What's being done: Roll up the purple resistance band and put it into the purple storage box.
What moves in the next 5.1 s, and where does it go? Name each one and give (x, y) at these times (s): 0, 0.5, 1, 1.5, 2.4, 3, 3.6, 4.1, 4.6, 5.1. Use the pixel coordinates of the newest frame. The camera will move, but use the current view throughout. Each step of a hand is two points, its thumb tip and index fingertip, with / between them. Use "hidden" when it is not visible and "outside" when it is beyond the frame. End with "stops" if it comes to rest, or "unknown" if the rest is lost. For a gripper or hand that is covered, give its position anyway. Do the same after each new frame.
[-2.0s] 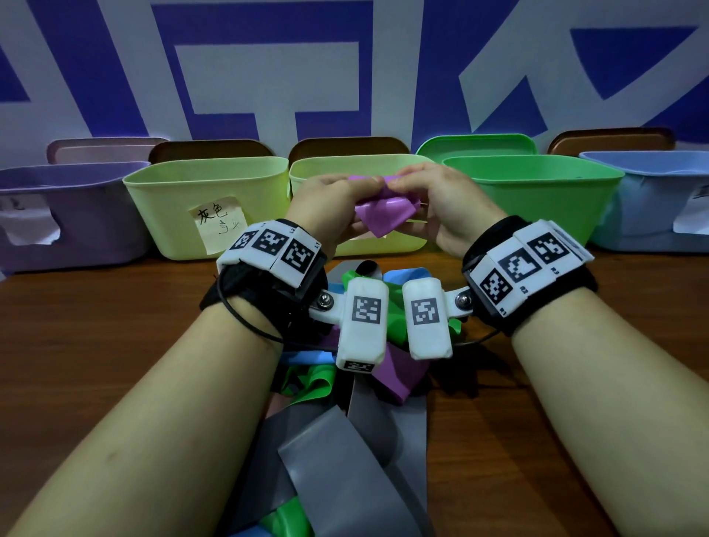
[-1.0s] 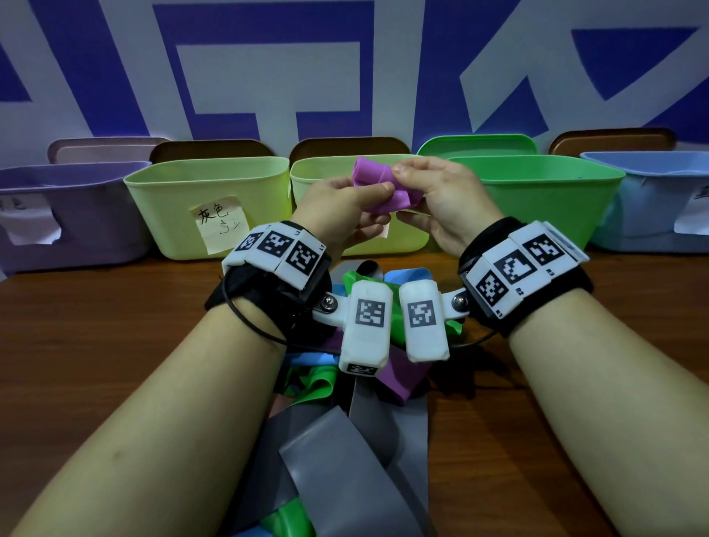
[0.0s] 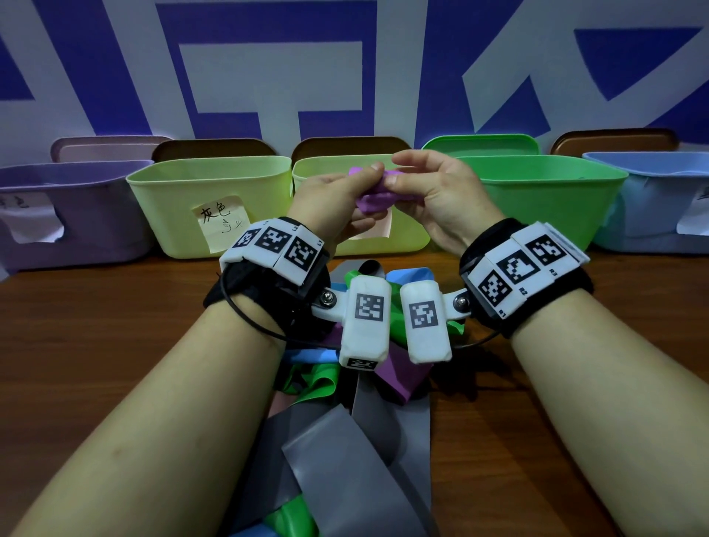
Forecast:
purple resistance band: (377, 194) (381, 183) (381, 191) (382, 191) (396, 166) (321, 150) (368, 176) (370, 217) (370, 225) (368, 225)
left hand: (379, 161)/(379, 182) (375, 180)/(376, 179) (379, 171)/(381, 177) (367, 165)/(373, 184) (343, 169)/(364, 167) (257, 148)/(235, 137) (323, 203)/(301, 203) (302, 235)/(279, 238) (291, 237)/(251, 220) (210, 226)/(227, 190)
right hand: (382, 183)/(391, 161) (386, 175)/(390, 164) (389, 169)/(390, 169) (378, 185)/(391, 162) (420, 141)/(396, 116) (407, 87)/(362, 46) (447, 98)/(447, 121) (464, 155)/(471, 179) (479, 180)/(481, 201) (515, 209)/(509, 239)

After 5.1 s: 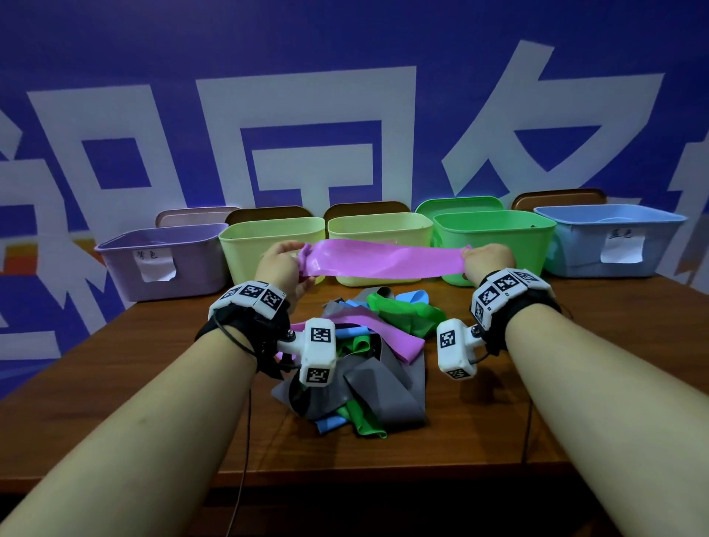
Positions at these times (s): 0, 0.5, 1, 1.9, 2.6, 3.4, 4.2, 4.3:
purple resistance band: (382, 261) (365, 273) (353, 272) (359, 245) (356, 251) (365, 252) (357, 257) (357, 257)
left hand: (295, 264)/(306, 244) (337, 220)/(332, 196) (353, 178)/(359, 173) (342, 99)/(349, 117) (324, 128)/(329, 150) (337, 160)/(338, 165) (309, 164)/(318, 172) (308, 164)/(316, 175)
right hand: (471, 250)/(469, 267) (394, 224)/(398, 201) (358, 161)/(361, 151) (352, 135)/(359, 152) (355, 173)/(358, 166) (348, 169)/(351, 160) (352, 203)/(352, 207) (346, 200)/(343, 201)

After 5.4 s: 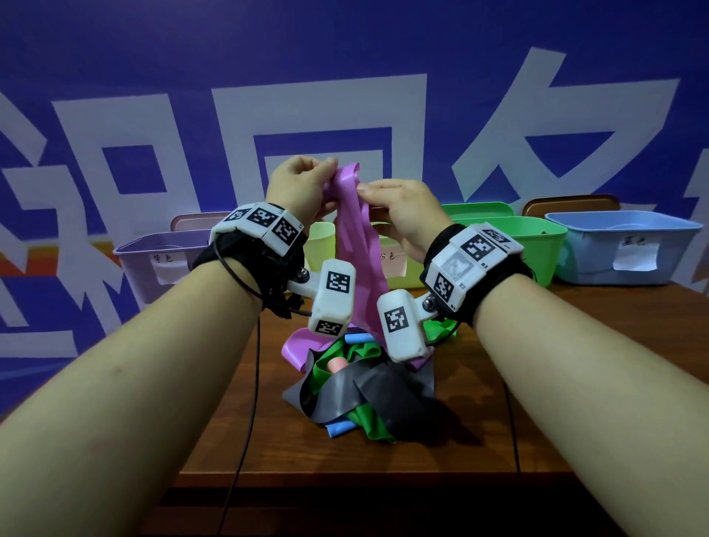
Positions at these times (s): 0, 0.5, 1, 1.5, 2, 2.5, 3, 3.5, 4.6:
purple resistance band: (362, 260) (363, 271) (369, 271) (380, 278) (372, 277) (372, 259) (376, 224) (398, 258) (400, 267)
left hand: (338, 163)/(329, 171) (345, 196)/(346, 196) (344, 193)/(345, 193) (362, 214)/(366, 232) (350, 182)/(357, 200) (366, 150)/(359, 168) (363, 76)/(365, 93) (382, 86)/(383, 114) (387, 120)/(382, 123)
right hand: (357, 191)/(350, 198) (369, 199)/(359, 202) (403, 188)/(399, 204) (397, 191)/(383, 202) (375, 192)/(370, 201) (365, 158)/(360, 159) (375, 84)/(371, 101) (398, 89)/(407, 110) (400, 115)/(404, 128)

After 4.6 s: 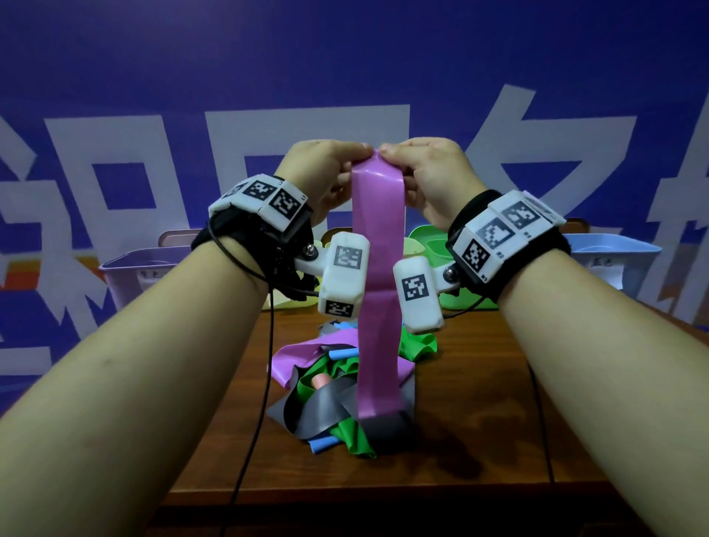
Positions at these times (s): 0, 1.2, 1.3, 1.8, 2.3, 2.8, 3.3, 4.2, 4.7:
purple resistance band: (381, 288) (378, 365) (377, 361) (376, 356) (378, 357) (377, 356) (377, 355) (380, 342) (382, 337)
left hand: (368, 154)/(365, 156) (370, 269)/(372, 269) (368, 265)/(370, 267) (368, 262)/(370, 261) (367, 267)/(372, 261) (370, 262)/(373, 261) (371, 264)/(374, 258) (368, 265)/(371, 257) (370, 256)/(373, 261)
right hand: (381, 150)/(384, 162) (375, 269)/(370, 269) (373, 264)/(369, 266) (374, 263)/(369, 261) (372, 264)/(369, 260) (373, 266)/(371, 259) (373, 263)/(369, 262) (372, 257)/(368, 264) (374, 257)/(370, 251)

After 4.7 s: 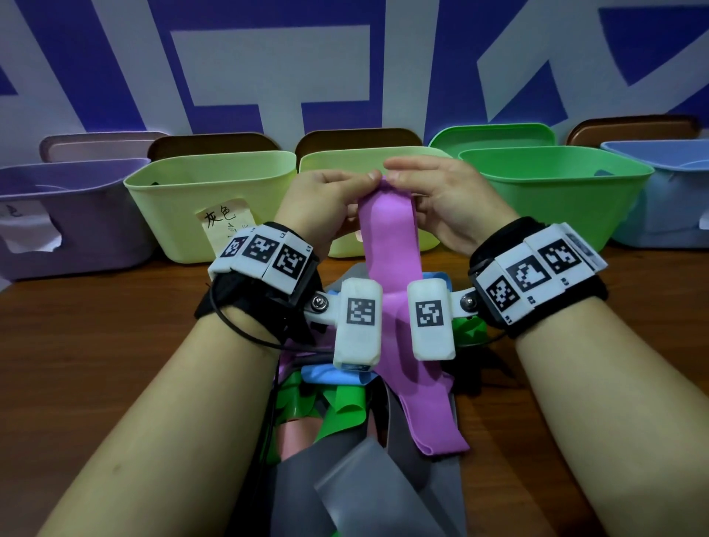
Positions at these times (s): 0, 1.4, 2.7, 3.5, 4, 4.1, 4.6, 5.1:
purple resistance band: (398, 323) (395, 308) (530, 189) (374, 410) (376, 398) (377, 400) (383, 407) (385, 414)
left hand: (378, 177)/(382, 188) (367, 147)/(376, 176) unknown
right hand: (385, 179)/(378, 168) (384, 154)/(375, 163) unknown

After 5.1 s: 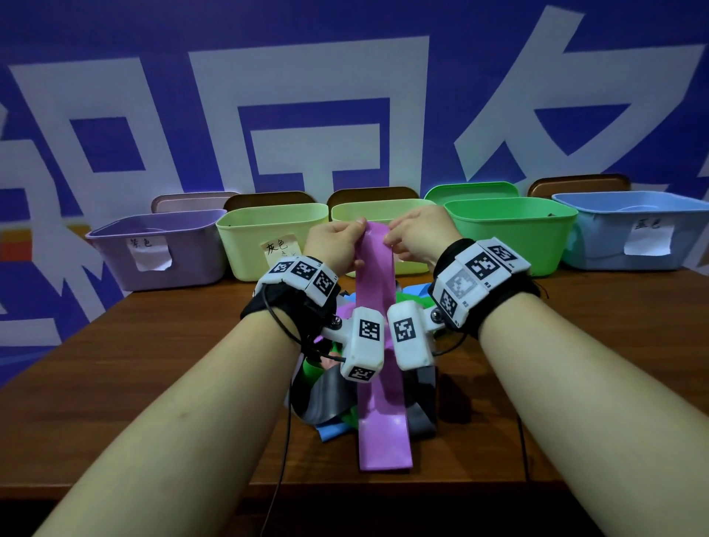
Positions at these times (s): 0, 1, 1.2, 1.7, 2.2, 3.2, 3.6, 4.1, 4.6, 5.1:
purple resistance band: (388, 349) (386, 348) (386, 348) (384, 347) (382, 342) (385, 335) (385, 334) (386, 330) (386, 316) (396, 265)
left hand: (365, 219)/(369, 237) (348, 223)/(358, 234) (346, 227)/(354, 239) (346, 231)/(355, 244) (353, 231)/(357, 244) (363, 230)/(369, 243) (362, 230)/(371, 238) (363, 230)/(370, 240) (370, 205)/(374, 221) (383, 125)/(388, 134)
right hand: (390, 249)/(391, 236) (390, 253)/(382, 246) (390, 253)/(386, 242) (376, 245)/(371, 243) (376, 248)/(379, 250) (377, 239)/(383, 242) (366, 245)/(381, 249) (374, 246)/(366, 249) (386, 212)/(382, 219) (397, 129)/(394, 134)

